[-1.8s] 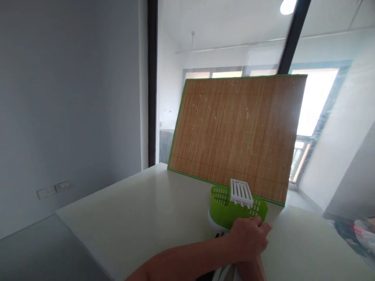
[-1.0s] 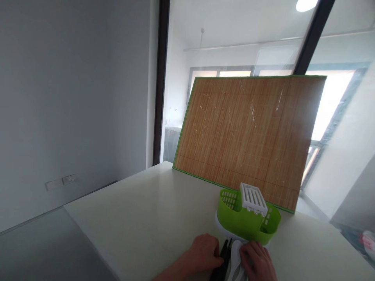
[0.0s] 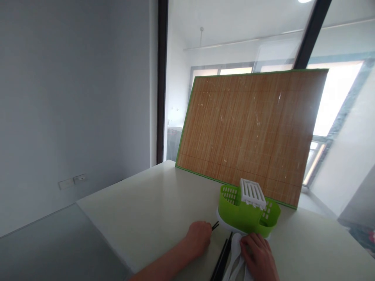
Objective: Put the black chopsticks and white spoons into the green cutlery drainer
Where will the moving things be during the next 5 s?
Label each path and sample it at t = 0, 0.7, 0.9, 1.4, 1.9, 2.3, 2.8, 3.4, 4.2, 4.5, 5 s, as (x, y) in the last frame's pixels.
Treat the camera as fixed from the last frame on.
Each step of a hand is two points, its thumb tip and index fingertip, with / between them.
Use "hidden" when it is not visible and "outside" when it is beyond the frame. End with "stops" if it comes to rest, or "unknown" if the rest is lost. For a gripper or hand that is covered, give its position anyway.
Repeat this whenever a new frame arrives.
pair of black chopsticks: (206, 233) (217, 215) (217, 206) (229, 166) (234, 186) (236, 185) stops
pair of black chopsticks: (219, 261) (219, 261) (219, 261) (219, 261) (219, 261) (219, 261) (219, 261) (218, 252) (197, 237) (231, 222) (233, 233)
left hand: (204, 233)/(207, 233) (215, 211)/(218, 210) (218, 198)/(220, 198) (232, 163)/(232, 162) (236, 181)/(237, 181) (238, 183)/(240, 183) (232, 183)/(232, 175) (218, 261)/(214, 251) (203, 234)/(208, 233) (230, 228)/(233, 227) (237, 240)/(238, 236)
right hand: (241, 244)/(241, 246) (241, 245)/(242, 246) (241, 245)/(242, 246) (241, 244)/(241, 246) (241, 243)/(241, 247) (241, 243)/(241, 248) (241, 243)/(240, 246) (241, 243)/(239, 243) (236, 247)/(234, 248) (224, 258)/(225, 242) (222, 257)/(221, 256)

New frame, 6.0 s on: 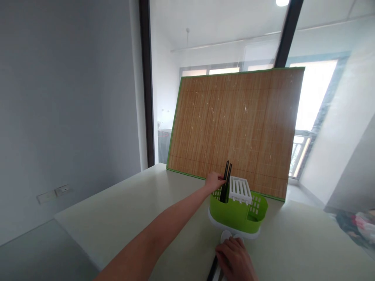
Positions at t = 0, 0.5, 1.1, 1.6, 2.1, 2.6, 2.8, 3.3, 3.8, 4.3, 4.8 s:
pair of black chopsticks: (213, 269) (213, 269) (213, 269) (201, 267) (183, 240) (188, 240) (197, 243) (218, 238) (213, 235) (211, 175) (219, 181)
left hand: (226, 181)/(224, 180) (223, 182)/(222, 175) outside/(206, 277) outside/(199, 275) (179, 246)/(185, 243) (197, 238)/(198, 242) (205, 240)/(205, 243) (216, 253)/(220, 249) (215, 239)/(217, 237) (213, 175)/(213, 173) (221, 182)/(218, 184)
right hand: (219, 251)/(217, 254) (220, 252)/(217, 255) (220, 253)/(218, 256) (219, 256)/(219, 261) (220, 256)/(221, 261) (215, 263)/(213, 254) (210, 273)/(209, 249) (213, 265)/(207, 261) (210, 267)/(208, 263) (214, 262)/(211, 257) (215, 262)/(212, 259)

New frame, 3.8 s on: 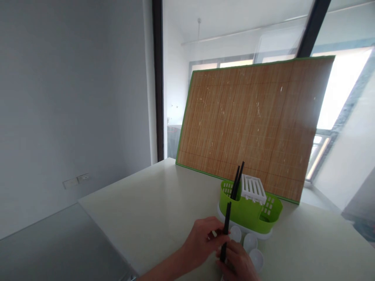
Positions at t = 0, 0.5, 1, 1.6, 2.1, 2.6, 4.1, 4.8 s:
pair of black chopsticks: (226, 232) (225, 172) (230, 178) (233, 181) stops
white soup spoon: (235, 234) (235, 234) (235, 234) (235, 234) (235, 234) (221, 219) (229, 185) (227, 183)
left hand: (228, 235)/(230, 234) (226, 172)/(225, 170) (232, 180)/(228, 181) (229, 181)/(229, 176) (225, 218)/(224, 214) (220, 202)/(218, 206) (229, 179)/(227, 177) (247, 262)/(240, 259)
right hand: (220, 261)/(218, 257) (224, 257)/(221, 252) (225, 257)/(222, 254) (224, 260)/(225, 263) (221, 267)/(221, 268) (226, 255)/(224, 238) (232, 249)/(228, 243) (255, 239)/(257, 241)

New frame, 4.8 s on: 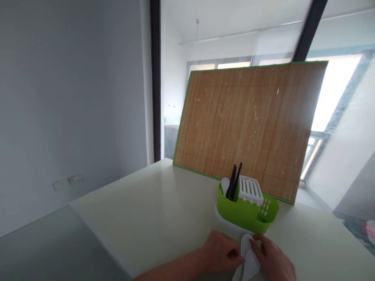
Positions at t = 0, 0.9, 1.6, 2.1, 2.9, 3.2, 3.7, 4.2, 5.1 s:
white soup spoon: (246, 247) (248, 237) (243, 239) (226, 195) (225, 185) stops
white soup spoon: (251, 265) (251, 265) (251, 265) (251, 265) (251, 265) (251, 265) (251, 265) (251, 265) (247, 235)
left hand: (244, 264)/(237, 260) (244, 255)/(240, 252) (237, 245)/(237, 239) (223, 193)/(223, 192) (223, 181)/(222, 178) (224, 183)/(223, 178) (236, 210)/(237, 208) (240, 276)/outside (245, 256)/(244, 248)
right hand: (252, 240)/(253, 242) (257, 234)/(257, 233) (243, 245)/(243, 239) (247, 245)/(245, 237) (248, 241)/(246, 238) (247, 240)/(246, 239) (254, 236)/(252, 235) (255, 237)/(254, 237) (246, 242)/(242, 238)

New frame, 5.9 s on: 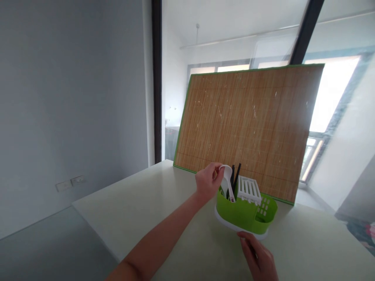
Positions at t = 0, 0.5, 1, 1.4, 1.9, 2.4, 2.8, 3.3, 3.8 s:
green cutlery drainer: (246, 210) (246, 210) (246, 210) (246, 210) (246, 210) (245, 210) (269, 215) (300, 221) (334, 228)
white soup spoon: (228, 179) (225, 185) (226, 187) (302, 198) stops
left hand: (224, 171)/(222, 170) (222, 177)/(221, 176) (223, 182)/(224, 177) (242, 249)/(238, 249) (244, 277)/(237, 273) (245, 280)/(237, 274) (244, 280)/(235, 272) (242, 275)/(236, 272) (241, 274)/(234, 272)
right hand: (243, 244)/(239, 237) (241, 244)/(238, 238) (241, 244)/(237, 240) (243, 244)/(239, 240) (243, 243)/(241, 238) (253, 225)/(258, 224) (285, 231)/(290, 231) unknown

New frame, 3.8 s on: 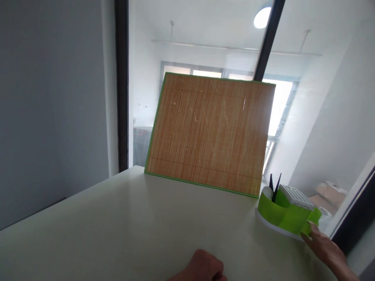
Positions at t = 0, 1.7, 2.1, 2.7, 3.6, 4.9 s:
green cutlery drainer: (287, 214) (291, 212) (291, 212) (295, 213) (261, 215) (222, 214)
left hand: outside/(215, 280) (217, 276)/outside (227, 249)/(222, 254) (282, 219)/(281, 201) (245, 212)/(240, 208) (205, 191)/(201, 180)
right hand: (304, 229)/(305, 224) (216, 246)/(217, 260) (216, 247)/(214, 257) (211, 255)/(210, 259) (213, 255)/(212, 262) (214, 255)/(217, 267)

